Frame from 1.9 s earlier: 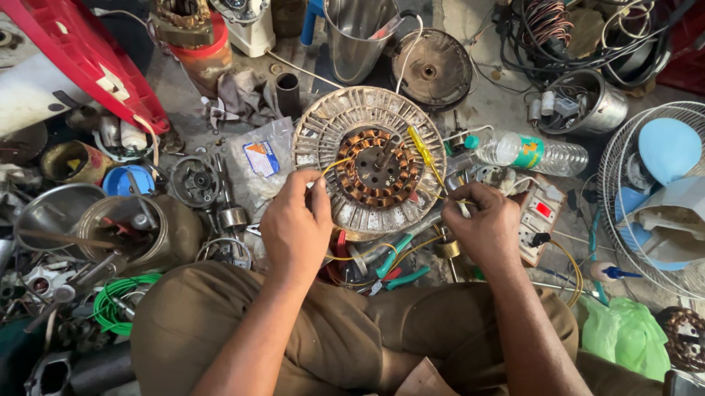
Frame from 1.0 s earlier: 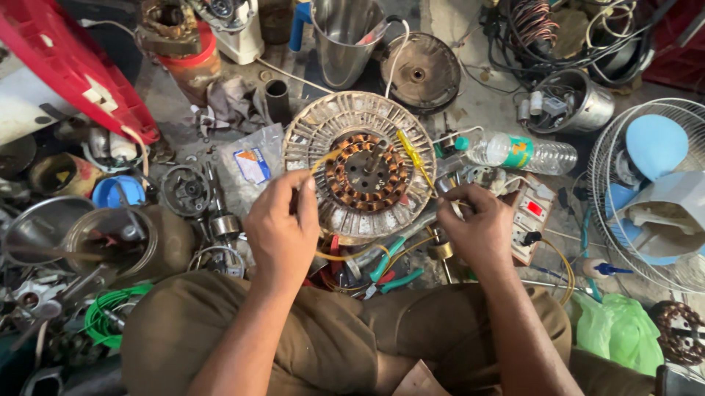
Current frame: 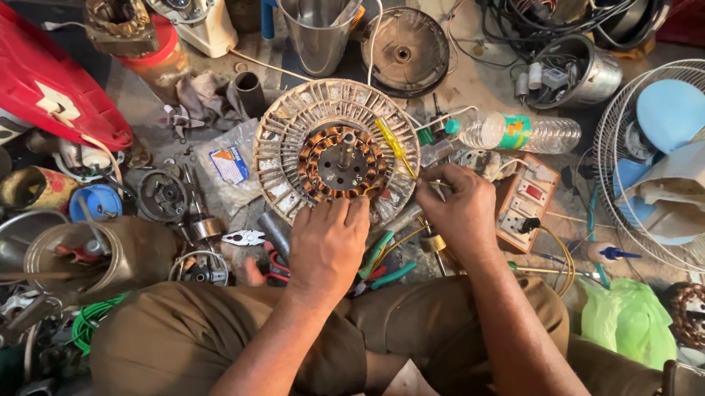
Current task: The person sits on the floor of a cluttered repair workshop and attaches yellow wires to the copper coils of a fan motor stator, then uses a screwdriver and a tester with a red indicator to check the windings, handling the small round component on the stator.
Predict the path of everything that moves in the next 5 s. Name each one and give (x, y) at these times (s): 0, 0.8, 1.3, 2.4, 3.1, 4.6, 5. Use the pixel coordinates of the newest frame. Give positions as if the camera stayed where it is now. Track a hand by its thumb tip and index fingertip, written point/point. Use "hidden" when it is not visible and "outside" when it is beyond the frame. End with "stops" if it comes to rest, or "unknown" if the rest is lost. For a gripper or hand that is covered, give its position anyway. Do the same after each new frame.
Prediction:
yellow test wires: (394, 245) (381, 249) (376, 249) (373, 248) (372, 248) (372, 254) (373, 247)
left hand: (362, 215)/(360, 200) (347, 215)/(345, 200) (341, 215)/(340, 200) (336, 215)/(335, 206) (334, 217)/(335, 208) stops
right hand: (420, 184)/(429, 177) (409, 188)/(416, 180) (407, 186)/(414, 177) (408, 182)/(415, 174) (399, 172)/(406, 164) (410, 188)/(417, 181) (397, 175)/(403, 169)

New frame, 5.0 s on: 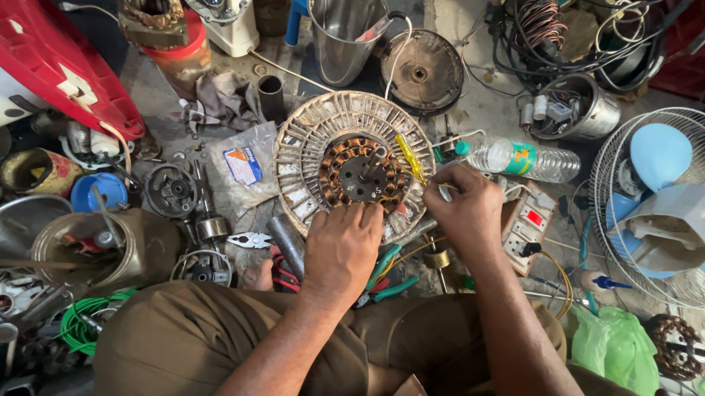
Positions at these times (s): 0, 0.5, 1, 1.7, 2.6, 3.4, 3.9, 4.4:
yellow test wires: (405, 253) (368, 267) (345, 264) stops
left hand: (370, 223)/(372, 214) (343, 198)/(337, 192) (306, 180)/(301, 176) stops
right hand: (432, 185)/(438, 180) (433, 187)/(439, 183) (432, 187)/(439, 182) (435, 189)/(442, 183) (436, 190)/(443, 185) (434, 189)/(440, 183) (435, 190)/(442, 184) (441, 198)/(448, 193)

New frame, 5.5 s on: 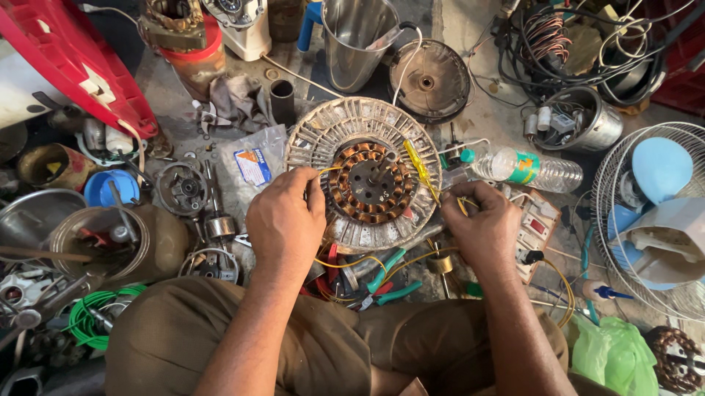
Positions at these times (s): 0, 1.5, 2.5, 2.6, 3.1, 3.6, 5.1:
right hand: (449, 198)/(457, 194) (448, 197)/(454, 193) (447, 200)/(456, 195) (447, 199)/(455, 195) (443, 217)/(452, 211) (442, 223)/(448, 217) (443, 207)/(449, 204)

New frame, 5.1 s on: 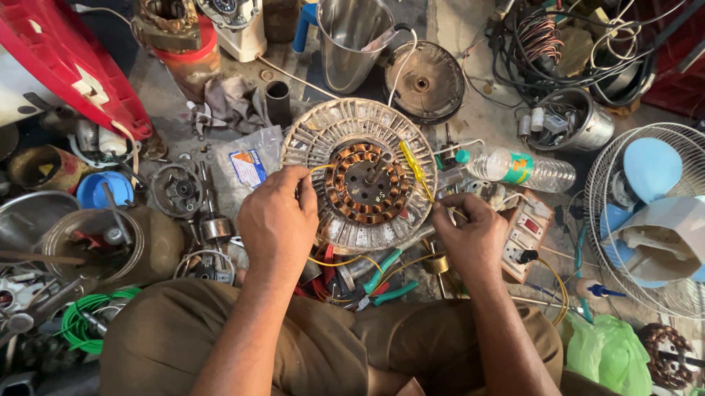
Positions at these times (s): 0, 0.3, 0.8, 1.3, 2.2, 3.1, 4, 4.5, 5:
yellow test wires: (344, 262) (344, 261) (337, 298) (307, 253) (313, 254) (315, 253) (312, 251) (308, 251) (307, 238)
yellow tester screwdriver: (413, 165) (413, 165) (413, 165) (413, 165) (413, 165) (413, 165) (413, 165) (412, 158) (484, 151)
left hand: (308, 178)/(302, 172) (309, 179)/(302, 173) (302, 230)/(316, 228) (280, 219)/(291, 219) (297, 223)/(308, 222) (299, 224)/(312, 223) (295, 222)/(310, 222) (289, 223)/(302, 220) (275, 184)/(282, 191)
right hand: (439, 207)/(445, 203) (440, 208)/(448, 204) (408, 263)/(408, 250) (424, 208)/(425, 177) (416, 178)/(417, 167) (420, 180)/(423, 178) (435, 213)/(428, 168) (437, 201)/(430, 173) (449, 177)/(448, 174)

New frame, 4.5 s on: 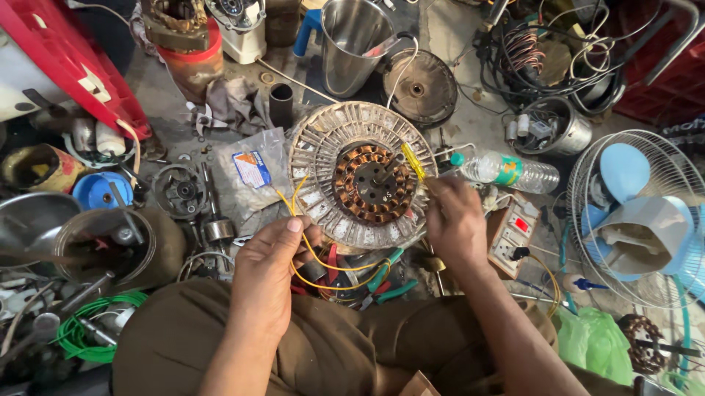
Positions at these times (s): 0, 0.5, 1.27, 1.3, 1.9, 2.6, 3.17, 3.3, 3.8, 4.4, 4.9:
yellow test wires: (313, 253) (310, 240) (324, 237) (325, 237) (328, 239) (327, 238) (338, 242) (339, 242) (349, 244) stops
yellow tester screwdriver: (413, 162) (475, 156) (461, 189) stops
left hand: (294, 225)/(306, 223) (278, 187)/(285, 194) (296, 166)/(300, 168) (297, 166)/(301, 169) (298, 167)/(303, 170) (299, 166)/(305, 171) (305, 170)/(309, 174) stops
right hand: (435, 203)/(428, 176) (443, 181)/(442, 178) (421, 187)/(422, 188) (422, 187)/(422, 188) (423, 188)/(423, 189) (421, 188)/(422, 190) stops

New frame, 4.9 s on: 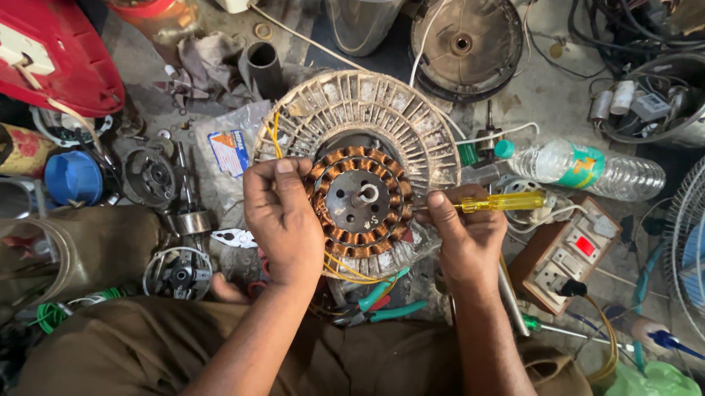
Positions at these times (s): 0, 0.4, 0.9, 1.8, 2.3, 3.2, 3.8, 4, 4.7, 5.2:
yellow test wires: (329, 264) (329, 261) (331, 255) (338, 253) (344, 250) (340, 252) (336, 243) (327, 266) (291, 315) (289, 314)
yellow tester screwdriver: (495, 202) (508, 210) (399, 254) (431, 200) (404, 240) (431, 251) (446, 248) (516, 296) outside (702, 293)
copper-coil fan stator: (357, 200) (357, 199) (362, 197) (369, 192) (371, 192) (366, 196) (366, 192) stops
left hand: (284, 165)/(291, 169) (285, 165)/(292, 167) (291, 162)/(298, 164) (301, 156)/(307, 161) (307, 155)/(312, 159) (299, 157)/(306, 159) (292, 146)/(301, 149) (275, 165)/(284, 169) (239, 243)/(246, 252) (240, 248)/(239, 254)
right hand: (438, 196)/(439, 201) (461, 211)/(460, 187) (420, 260)/(413, 213) (423, 208)/(438, 204) (419, 243)/(421, 213) (435, 247)/(442, 195) (448, 258)/(455, 219) (491, 308)/(493, 294) outside (673, 282)/(691, 273)

